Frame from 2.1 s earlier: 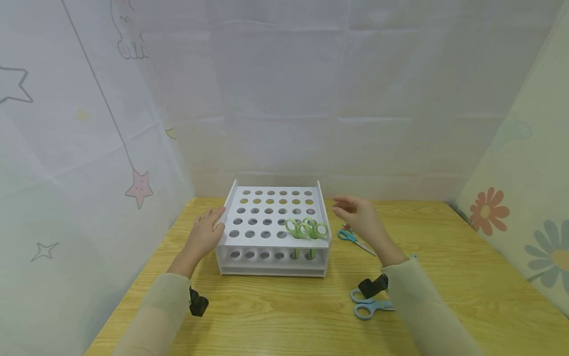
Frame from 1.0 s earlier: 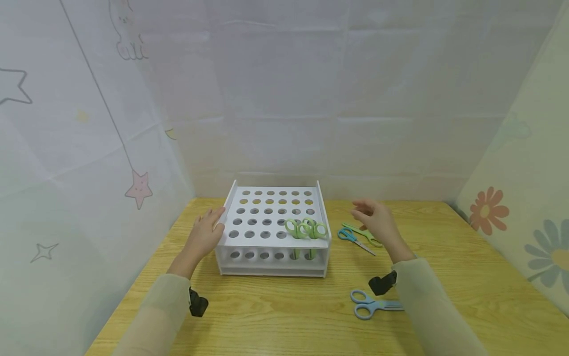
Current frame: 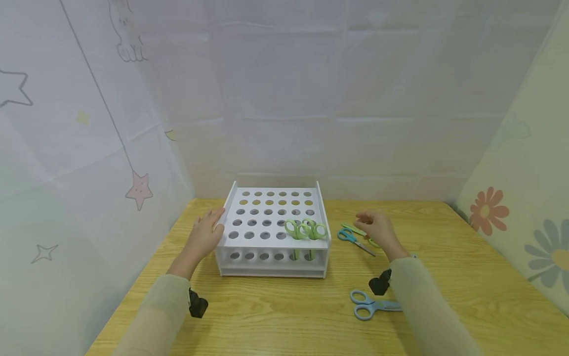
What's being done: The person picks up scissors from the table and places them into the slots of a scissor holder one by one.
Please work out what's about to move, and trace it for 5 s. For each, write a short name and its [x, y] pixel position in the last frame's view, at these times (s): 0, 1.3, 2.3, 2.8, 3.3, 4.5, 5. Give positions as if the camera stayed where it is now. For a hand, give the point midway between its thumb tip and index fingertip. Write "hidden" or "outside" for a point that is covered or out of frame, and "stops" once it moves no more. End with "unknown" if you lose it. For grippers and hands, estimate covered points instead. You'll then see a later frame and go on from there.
teal-handled scissors: [355, 241] [355, 241] [353, 244] [354, 241] [352, 232] [348, 207] [344, 198]
right hand: [362, 220] [362, 241] [368, 252] [365, 250] [365, 242] [359, 217] [353, 209]

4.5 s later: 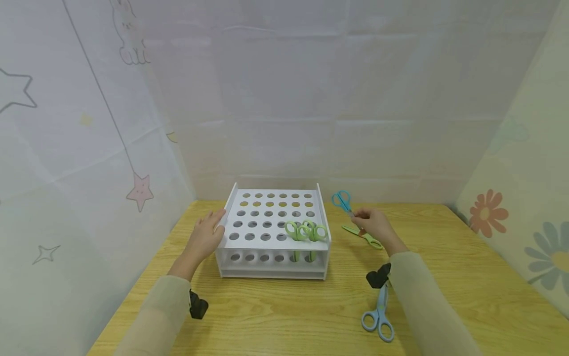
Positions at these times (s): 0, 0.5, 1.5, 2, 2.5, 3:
teal-handled scissors: [348, 209] [344, 200] [331, 188] [325, 187] [319, 187] [312, 191]
right hand: [359, 219] [353, 210] [337, 197] [331, 194] [322, 195] [313, 196]

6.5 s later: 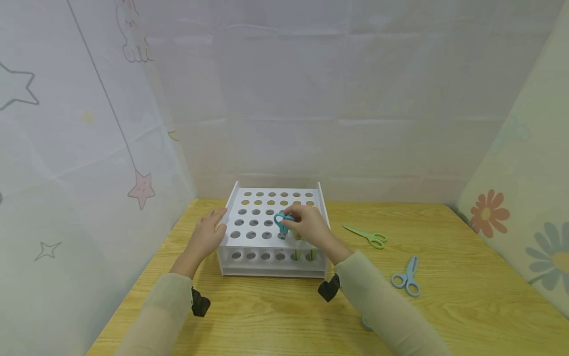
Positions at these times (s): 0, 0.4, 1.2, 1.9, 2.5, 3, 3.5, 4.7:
right hand: [286, 221] [285, 224] [285, 226] [286, 228] [292, 218] [316, 198] [336, 191] [369, 202]

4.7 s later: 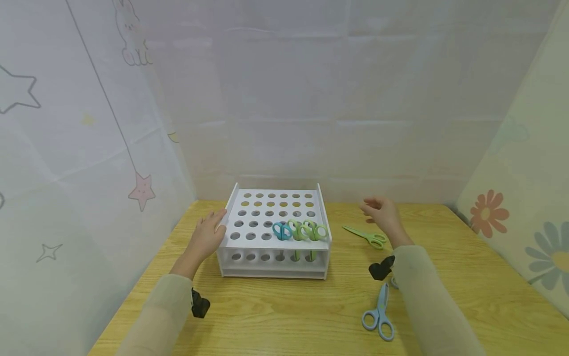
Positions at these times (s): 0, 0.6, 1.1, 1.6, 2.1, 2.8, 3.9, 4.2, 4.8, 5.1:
light green scissors: [366, 236] [366, 236] [366, 236] [366, 236] [367, 237] [368, 237] [368, 238] [368, 239] [366, 223] [364, 220]
right hand: [369, 203] [377, 214] [380, 223] [380, 232] [381, 236] [382, 245] [380, 242] [383, 238] [385, 221] [386, 215]

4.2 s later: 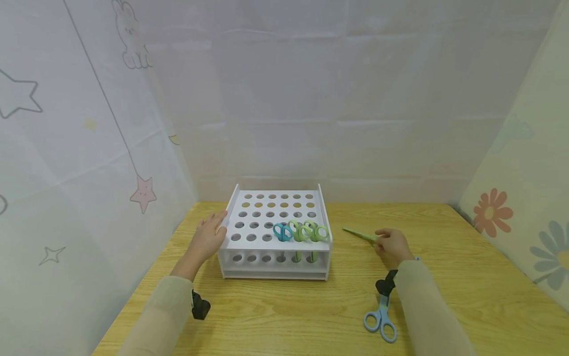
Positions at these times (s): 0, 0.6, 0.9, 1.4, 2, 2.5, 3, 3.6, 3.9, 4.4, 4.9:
light green scissors: [369, 239] [367, 224] [366, 220] [366, 217] [366, 213] [367, 206] [366, 197] [360, 186] [354, 183] [342, 179] [330, 180]
right hand: [384, 238] [386, 221] [387, 215] [392, 216] [392, 215] [389, 208] [391, 199] [384, 186] [378, 181] [368, 175] [355, 173]

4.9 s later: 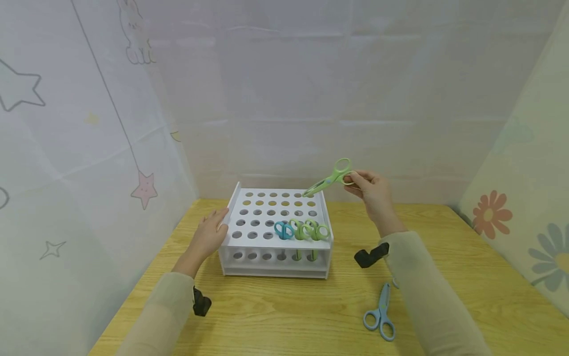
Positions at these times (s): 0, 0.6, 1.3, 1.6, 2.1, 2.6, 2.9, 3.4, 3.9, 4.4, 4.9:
light green scissors: [332, 179] [319, 182] [304, 188] [298, 193] [288, 201] [282, 207] [279, 211] [275, 218] [272, 225] [270, 228] [268, 232]
right hand: [356, 173] [342, 174] [325, 179] [319, 182] [307, 188] [299, 195] [295, 198] [289, 206] [284, 212] [280, 218] [276, 222]

